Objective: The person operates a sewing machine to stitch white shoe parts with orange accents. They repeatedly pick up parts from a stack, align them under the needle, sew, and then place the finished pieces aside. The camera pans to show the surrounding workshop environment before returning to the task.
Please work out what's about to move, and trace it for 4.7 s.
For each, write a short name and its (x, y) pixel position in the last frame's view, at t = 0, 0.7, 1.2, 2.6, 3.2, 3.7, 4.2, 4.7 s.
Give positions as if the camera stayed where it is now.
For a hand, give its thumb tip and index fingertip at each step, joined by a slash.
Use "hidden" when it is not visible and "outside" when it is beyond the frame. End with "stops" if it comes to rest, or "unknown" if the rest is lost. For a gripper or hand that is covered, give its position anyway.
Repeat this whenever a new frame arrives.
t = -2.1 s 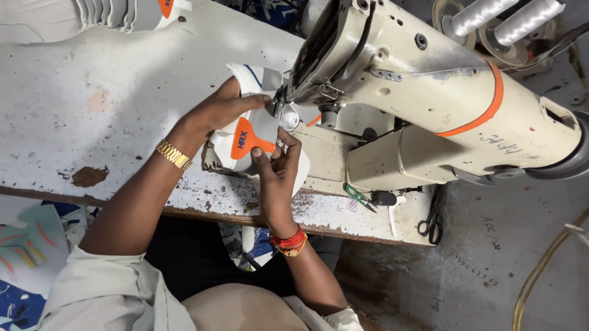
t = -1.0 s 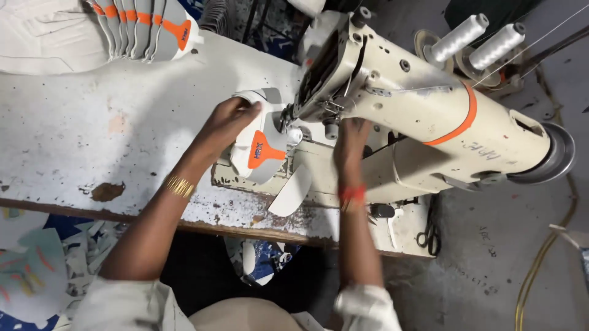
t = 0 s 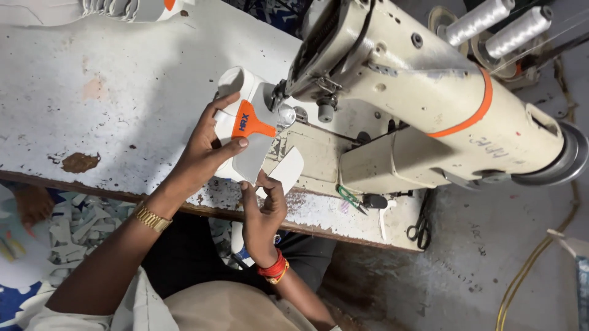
white and grey shoe upper with orange heel logo: (247, 127) (256, 84) (268, 97) (246, 85) stops
white and grey shoe upper with orange heel logo: (39, 11) (39, 11) hidden (75, 92) (164, 151) (190, 161) (193, 157) (209, 163)
white half-moon heel stiffener piece: (288, 170) (288, 170) (286, 157) (133, 207) (168, 207) (225, 148) hidden hidden
left hand: (248, 142)/(236, 94) (262, 81)/(248, 33) (294, 68)/(293, 16) (139, 139)/(142, 139) (123, 160)/(147, 149) (180, 168)/(188, 142) (196, 159)/(200, 136) (208, 137)/(216, 125)
right hand: (246, 185)/(255, 179) (266, 136)/(271, 132) (267, 175)/(297, 160) (181, 210)/(175, 205) (191, 201)/(193, 201) (241, 165)/(238, 151) (201, 190)/(224, 144) (222, 192)/(240, 152)

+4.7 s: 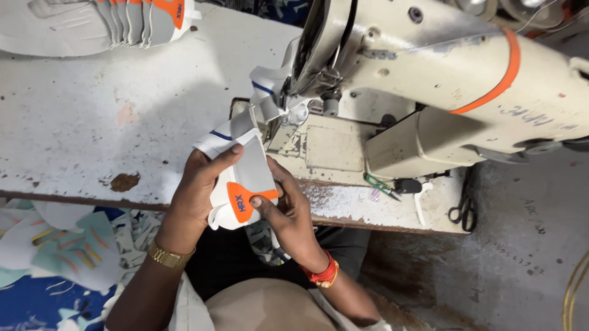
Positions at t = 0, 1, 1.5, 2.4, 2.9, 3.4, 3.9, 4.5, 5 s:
white and grey shoe upper with orange heel logo: (239, 175) (245, 131) (247, 124) (255, 139) (241, 132) (242, 110) (262, 92) (259, 102) (259, 102)
left hand: (236, 149)/(242, 136) (265, 107)/(271, 93) (266, 103)/(274, 86) (256, 149)/(230, 111) (250, 157)/(240, 119) (253, 116)/(239, 83) (272, 80)/(244, 27) (217, 60)/(196, 27) (193, 91)/(173, 64)
right hand: (254, 200)/(267, 159) (254, 150)/(256, 138) (300, 127)/(308, 107) (272, 178)/(276, 169) (256, 190)/(260, 183) (259, 153)/(265, 146) (275, 141)/(279, 135) (214, 208)/(217, 189) (197, 229)/(213, 203)

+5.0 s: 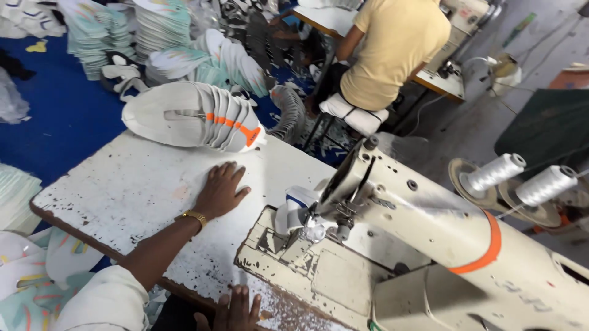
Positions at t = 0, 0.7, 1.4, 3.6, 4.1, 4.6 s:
left hand: (248, 189)/(242, 167) (250, 195)/(243, 181) (251, 195)/(244, 175) (254, 192)/(247, 168) (252, 195)/(246, 179) (253, 192)/(248, 173)
right hand: (197, 314)/(224, 290) (205, 312)/(234, 279) (210, 309)/(236, 281) unknown

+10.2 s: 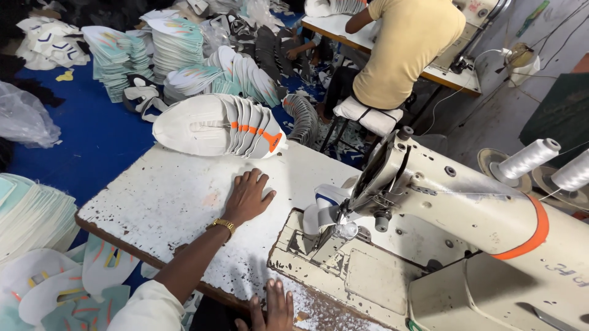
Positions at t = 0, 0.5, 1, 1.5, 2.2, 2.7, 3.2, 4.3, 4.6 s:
right hand: (238, 321)/(255, 292) (239, 320)/(253, 288) (241, 320)/(250, 287) (242, 322)/(258, 286) (242, 323)/(256, 288) (242, 318)/(258, 287) (250, 304)/(254, 283) (251, 315)/(255, 283) (254, 311)/(258, 282)

